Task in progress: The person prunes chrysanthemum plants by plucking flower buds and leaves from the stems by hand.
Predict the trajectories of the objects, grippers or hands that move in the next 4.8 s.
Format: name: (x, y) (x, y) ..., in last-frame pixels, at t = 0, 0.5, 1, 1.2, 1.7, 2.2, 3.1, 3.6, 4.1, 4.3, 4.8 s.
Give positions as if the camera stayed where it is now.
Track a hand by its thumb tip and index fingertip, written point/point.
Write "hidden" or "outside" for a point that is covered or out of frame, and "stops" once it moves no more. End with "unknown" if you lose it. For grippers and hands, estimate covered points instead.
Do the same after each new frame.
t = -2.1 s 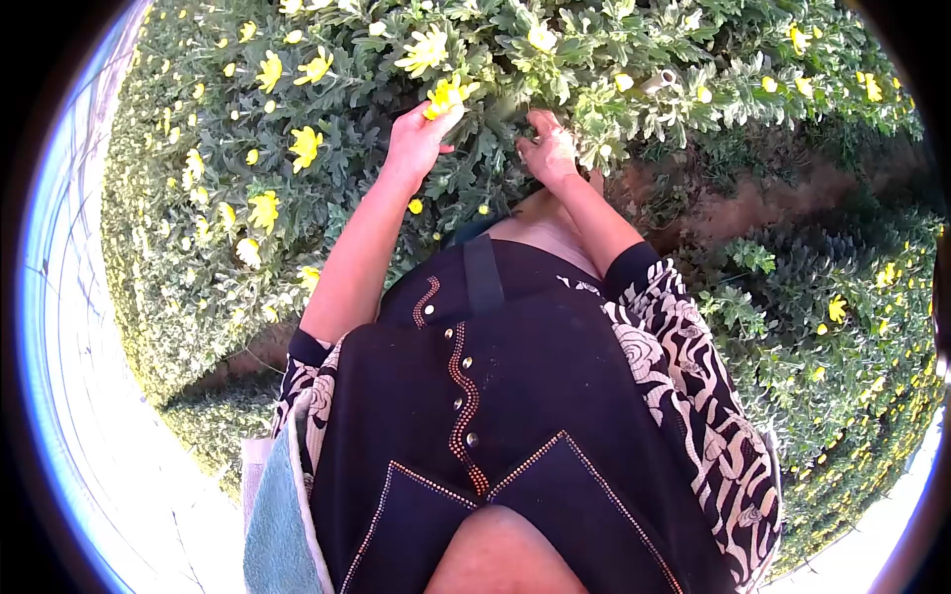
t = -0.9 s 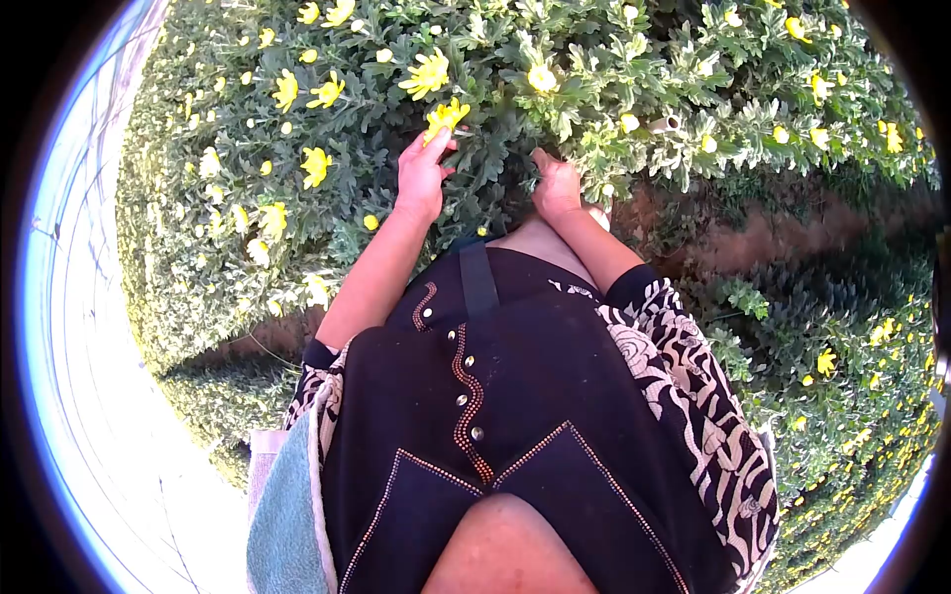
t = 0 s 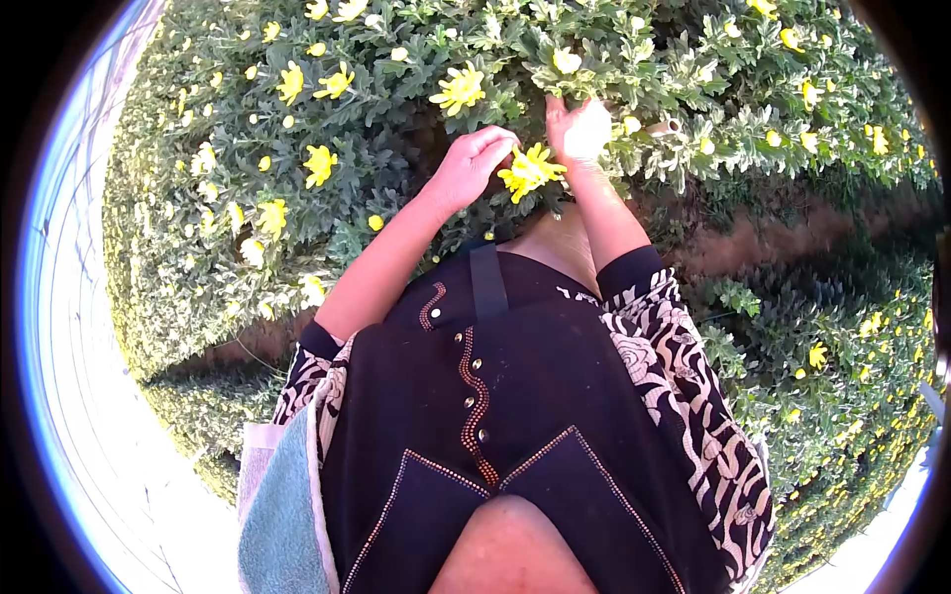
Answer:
left hand: (509, 146)/(518, 146) (522, 106)/(519, 102) (471, 149)/(479, 130) (453, 125)/(435, 100) (460, 130)/(463, 124) (478, 117)/(496, 104) (488, 113)/(487, 111) (490, 128)/(492, 118) (599, 164)/(611, 157) (617, 122)/(616, 97) (629, 66)/(627, 62)
right hand: (548, 99)/(573, 105) (544, 138)/(560, 126) (523, 153)/(528, 134) (513, 117)/(513, 97) (509, 120)/(513, 105) (518, 114)/(522, 97) (533, 126)/(547, 114) (589, 274)/(596, 253) (686, 93)/(682, 78) (675, 97)/(667, 77) (634, 38)/(636, 37)

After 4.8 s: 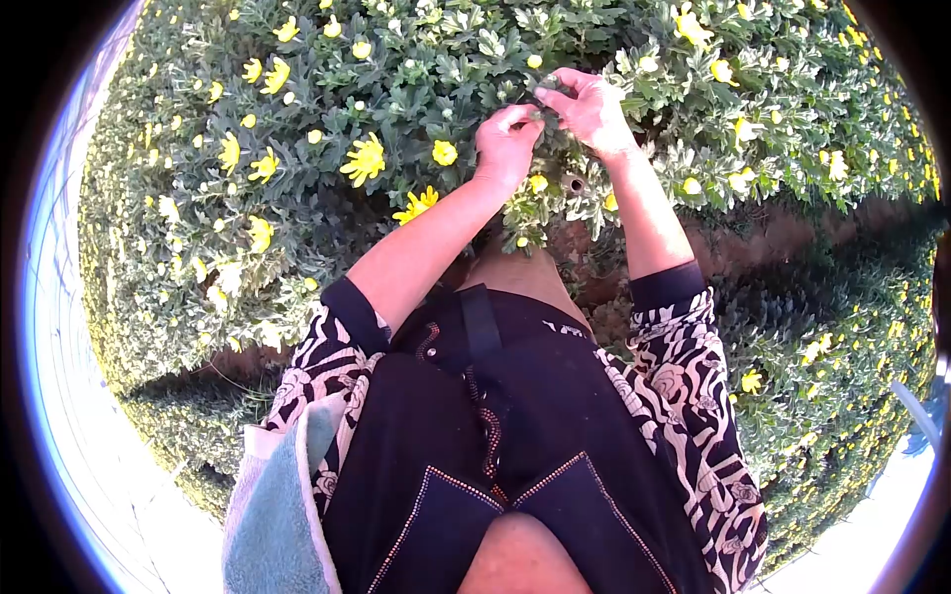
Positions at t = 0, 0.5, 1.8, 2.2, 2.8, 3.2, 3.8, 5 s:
bunch of green bud stalks: hidden hidden (505, 158) (414, 222) (332, 364) hidden hidden hidden
left hand: (539, 120)/(538, 114) (516, 157)/(511, 161) (503, 164)/(497, 157) (417, 220)/(421, 218) (337, 366)/(338, 364) (330, 372)/(327, 362) (348, 310)/(339, 291) (357, 304)/(361, 294)
right hand: (540, 94)/(546, 90) (542, 89)/(541, 78) (509, 145)/(511, 125) (532, 131)/(534, 110) (486, 303)/(487, 288) (409, 322)/(415, 315) (400, 285)/(395, 277) (322, 266)/(318, 257)

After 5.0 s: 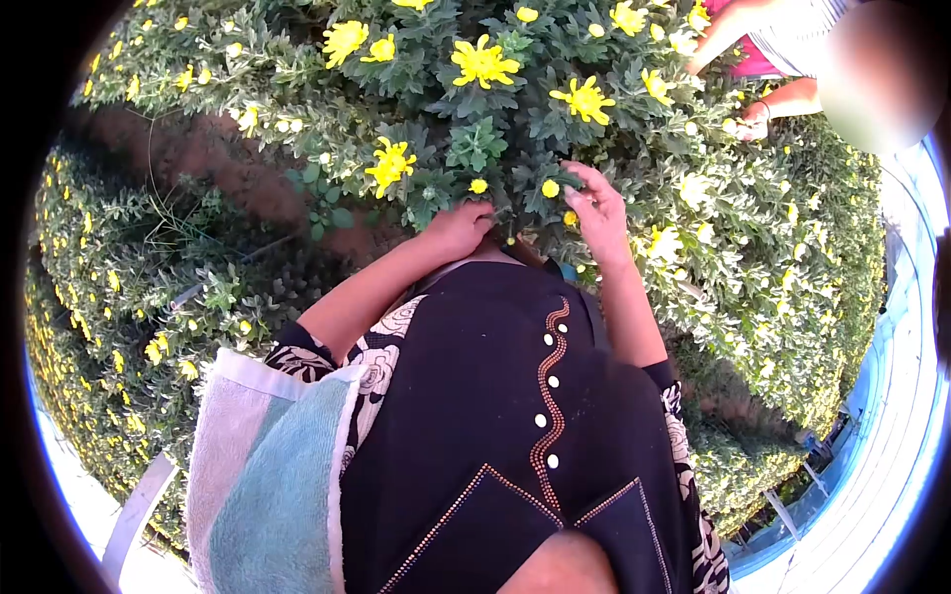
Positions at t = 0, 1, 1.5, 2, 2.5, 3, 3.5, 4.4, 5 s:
small bunch of green buds and leaves: hidden (465, 144) (470, 144) (465, 140) (463, 141) (466, 135) (473, 135) (471, 142) (388, 115)
left hand: (484, 226)/(483, 216) (469, 154)/(469, 139) (478, 150)/(481, 140) (473, 145)/(475, 133) (477, 146)/(477, 134) (478, 136)/(481, 128) (482, 135)/(484, 129) (482, 140)/(481, 136) (402, 119)/(406, 111)
right hand: (571, 189)/(569, 175) (489, 137)/(488, 134) (492, 139)/(496, 138) (488, 139)/(486, 135) (494, 145)/(489, 137) (487, 147)/(489, 131) (496, 143)/(494, 133) (506, 137)/(508, 133) (462, 91)/(455, 74)

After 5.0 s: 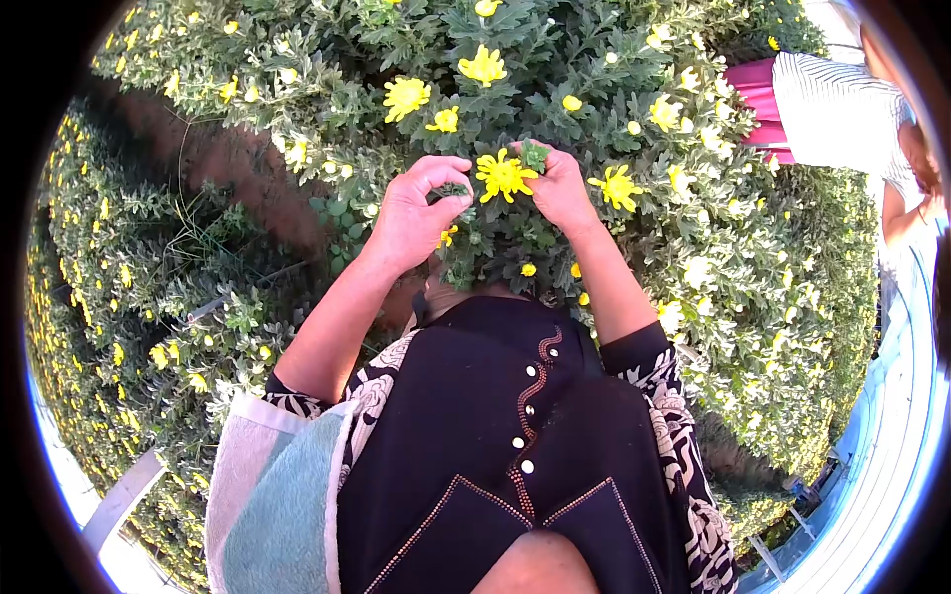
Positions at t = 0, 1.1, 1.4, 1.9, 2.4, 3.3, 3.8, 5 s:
small bunch of green buds and leaves: (450, 190) (340, 261) hidden hidden hidden hidden hidden hidden
green leafy sprig: (532, 156) (633, 329) hidden hidden hidden hidden hidden hidden
left hand: (463, 196)/(467, 189) (353, 269)/(353, 262) (450, 296)/(449, 264) (455, 285)/(458, 272) (442, 270)/(443, 266) (408, 263)/(411, 260) (395, 225)/(387, 206) (422, 234)/(422, 228)
right hand: (511, 169)/(506, 151) (622, 335)/(616, 324) (603, 364)/(601, 352) (476, 275)/(472, 251) (515, 240)/(519, 231) (473, 267)/(455, 256) (421, 215)/(412, 196) (458, 192)/(459, 191)

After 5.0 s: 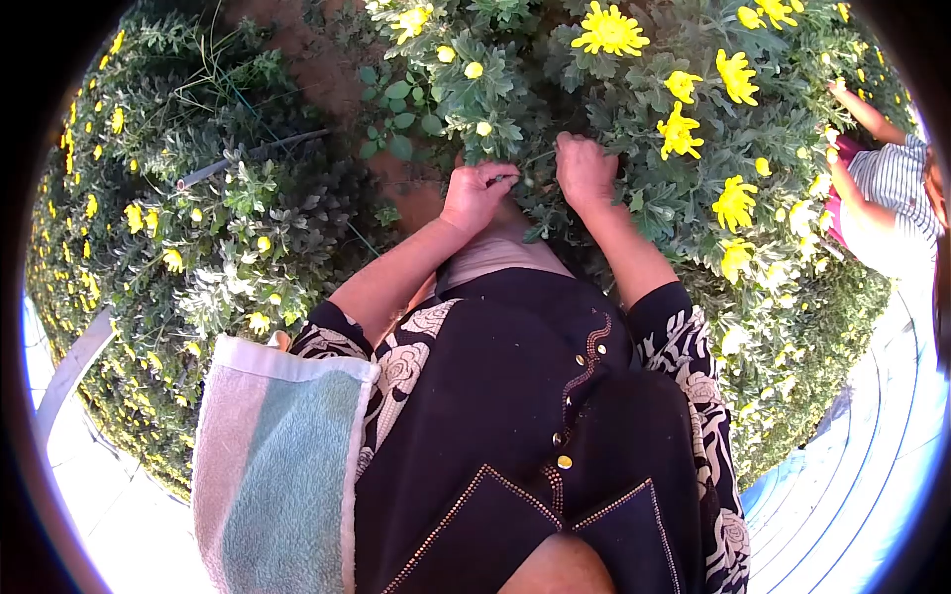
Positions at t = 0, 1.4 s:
left hand: (511, 179)/(513, 171) (528, 153)/(530, 152)

